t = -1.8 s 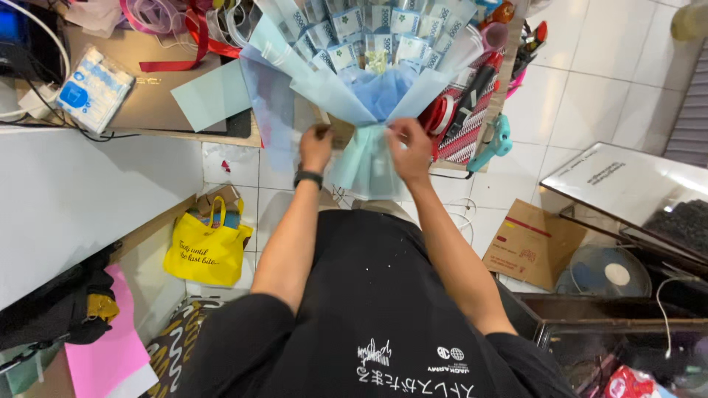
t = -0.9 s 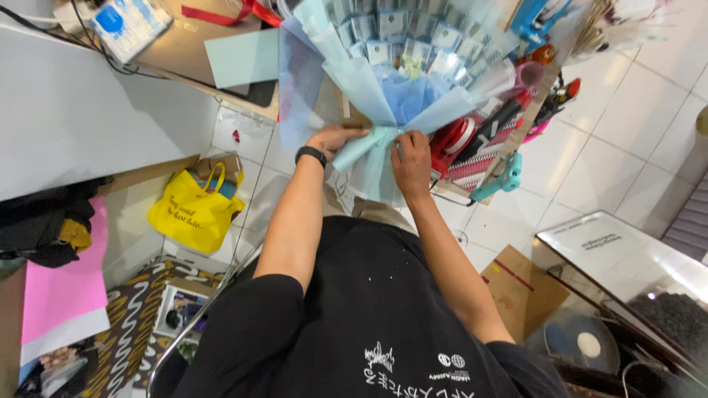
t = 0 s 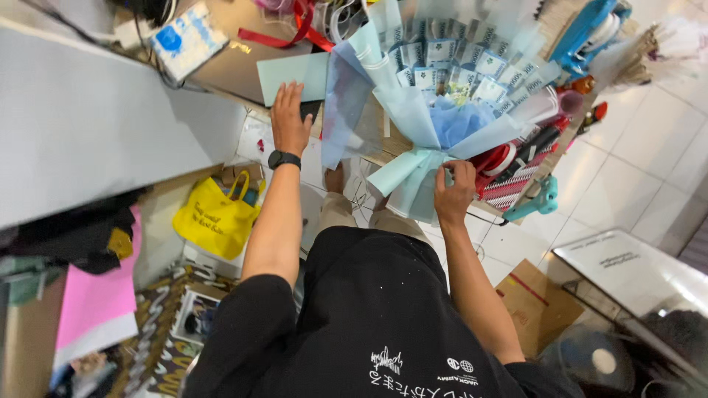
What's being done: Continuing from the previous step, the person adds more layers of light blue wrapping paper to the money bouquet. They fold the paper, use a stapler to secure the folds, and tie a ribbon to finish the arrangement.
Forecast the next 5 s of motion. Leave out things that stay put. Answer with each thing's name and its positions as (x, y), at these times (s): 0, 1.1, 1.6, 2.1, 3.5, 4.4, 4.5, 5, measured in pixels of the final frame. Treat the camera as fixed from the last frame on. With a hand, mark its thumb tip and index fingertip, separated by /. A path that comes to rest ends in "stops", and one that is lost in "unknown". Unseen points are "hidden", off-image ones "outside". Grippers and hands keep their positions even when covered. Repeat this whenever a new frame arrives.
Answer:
money bouquet wrapped in light blue paper: (451, 102) (446, 107) (446, 107) (446, 107) (446, 107) (443, 113) (439, 111) (422, 103)
small light blue wrapping paper sheet: (293, 77) (476, 169) (469, 198) (480, 187) (471, 208) (452, 188) (451, 186) (423, 182)
left hand: (311, 114)/(303, 85) (471, 172)/(468, 140) (469, 174)/(467, 169) (477, 201)/(467, 186) (480, 187)/(486, 182) (450, 159)/(450, 160) (451, 159)/(450, 160) (420, 155)/(416, 152)
right hand: (443, 167)/(444, 167) (474, 175)/(474, 171) (475, 181)/(484, 177) (489, 175)/(491, 173) (476, 188)/(479, 182) (457, 162)/(464, 154) (452, 161)/(462, 155) (424, 154)/(430, 150)

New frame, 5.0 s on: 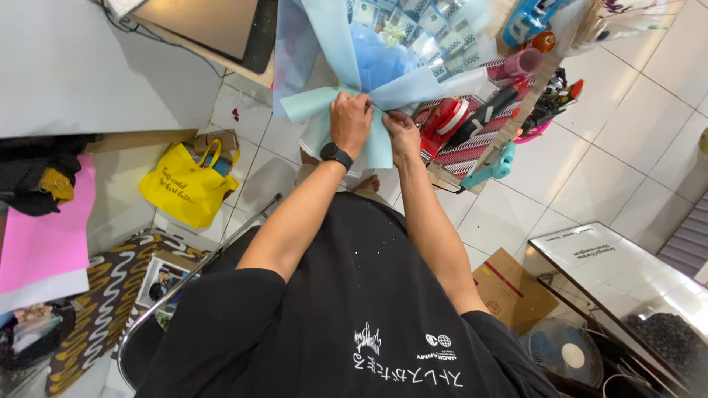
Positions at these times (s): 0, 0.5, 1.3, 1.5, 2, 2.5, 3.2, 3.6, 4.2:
right hand: (383, 114)/(391, 111) (381, 108)/(385, 106) (376, 112)/(381, 111) (405, 134)/(407, 136) (430, 148)/(433, 147) (421, 166)/(420, 167) (399, 133)/(406, 117) (387, 116)/(399, 108) (385, 114)/(398, 108)

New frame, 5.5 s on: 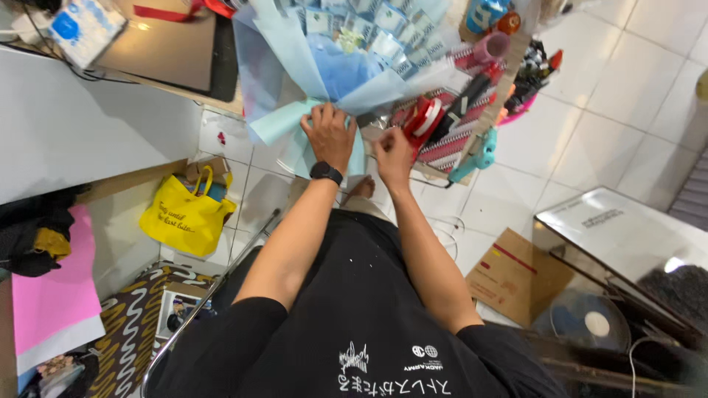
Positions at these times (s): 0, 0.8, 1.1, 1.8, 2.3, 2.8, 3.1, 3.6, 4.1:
left hand: (351, 119)/(345, 122) (347, 116)/(345, 120) (343, 115)/(343, 118) (334, 120)/(341, 115) (336, 119)/(339, 111) (340, 119)/(336, 111) (337, 113)/(336, 112) (333, 109)/(329, 103) (331, 106)/(330, 107)
right hand: (375, 142)/(381, 139) (408, 166)/(407, 169) (407, 170)/(407, 172) (347, 119)/(347, 101) (343, 112)/(348, 96) (342, 114)/(366, 110) stops

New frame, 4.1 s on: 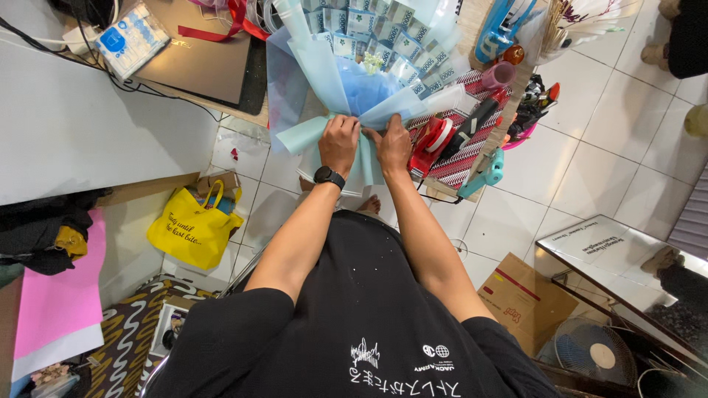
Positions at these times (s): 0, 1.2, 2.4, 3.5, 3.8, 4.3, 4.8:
money bouquet wrapped in light blue paper: (365, 82) (365, 79) (438, 118) (456, 142) (443, 134) (406, 84) (355, 84)
small light blue wrapping paper sheet: (366, 166) (371, 162) (435, 221) (473, 242) (465, 233) (403, 192) (364, 179)
left hand: (356, 121)/(355, 122) (349, 123)/(327, 118) (282, 23)/(296, 7) (319, 46)/(310, 45) (295, 33)/(292, 39) (273, 49)/(319, 66) (262, 46)/(293, 68)
right hand: (365, 130)/(389, 126) (362, 132)/(373, 136) (415, 188)/(438, 166) (458, 211)/(462, 187) (452, 206)/(455, 185) (389, 152)/(407, 130) (355, 143)/(361, 132)

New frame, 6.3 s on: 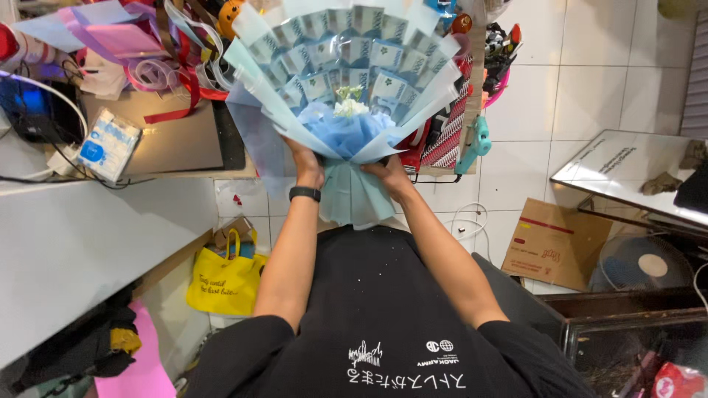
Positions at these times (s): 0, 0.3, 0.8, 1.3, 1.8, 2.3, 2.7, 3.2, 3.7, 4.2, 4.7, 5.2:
small light blue wrapping paper sheet: (378, 195) (380, 180) (383, 173) (383, 173) (383, 173) (383, 173) (386, 171) (391, 146) (396, 148) (394, 154) (391, 172) (389, 173)
left hand: (276, 114)/(292, 112) (264, 112)/(277, 111) (282, 110)/(275, 102) (288, 92)/(282, 88) (363, 158)/(362, 154) (327, 155)/(330, 150) (358, 159)/(373, 145) (362, 154)/(370, 139) (365, 151)/(370, 142) (366, 155)/(369, 142) (367, 160)/(375, 145) (328, 165)/(325, 157)
right hand: (359, 166)/(370, 141) (363, 151)/(376, 133) (380, 149)/(398, 129) (404, 102)/(405, 95) (434, 136)/(432, 138) (409, 148)/(409, 148) (392, 163)/(398, 149) (402, 134)/(407, 130) (414, 143)/(405, 132) (409, 139)/(409, 139) (409, 178)/(407, 178) (423, 188)/(421, 188)

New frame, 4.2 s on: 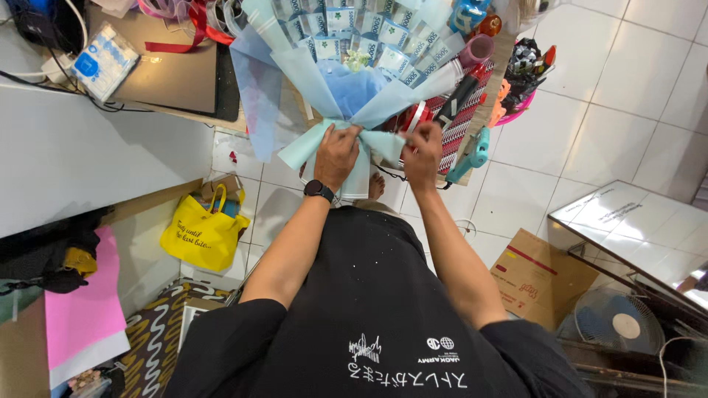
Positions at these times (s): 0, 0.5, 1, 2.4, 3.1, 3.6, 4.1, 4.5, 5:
money bouquet wrapped in light blue paper: (352, 80) (352, 85) (348, 87) (348, 87) (348, 78) (326, 91) (325, 105) (334, 108) (322, 106)
small light blue wrapping paper sheet: (384, 145) (376, 162) (374, 163) (374, 163) (370, 165) (346, 187) (341, 198) (351, 203) (350, 201)
left hand: (356, 139)/(361, 126) (355, 144)/(366, 130) (314, 138)/(312, 129) (298, 151)/(302, 148) (333, 128)/(328, 126) (310, 148)/(307, 134) (201, 62)/(237, 50) (207, 16)/(209, 5) (203, 46)/(193, 56)
right hand: (402, 133)/(402, 133) (392, 172)/(389, 172) (403, 186)/(400, 185) (402, 180)/(400, 187) (363, 135)/(368, 136) (333, 156)/(344, 136) (331, 171)/(350, 142) (344, 172)/(357, 147) (339, 173)/(354, 143)

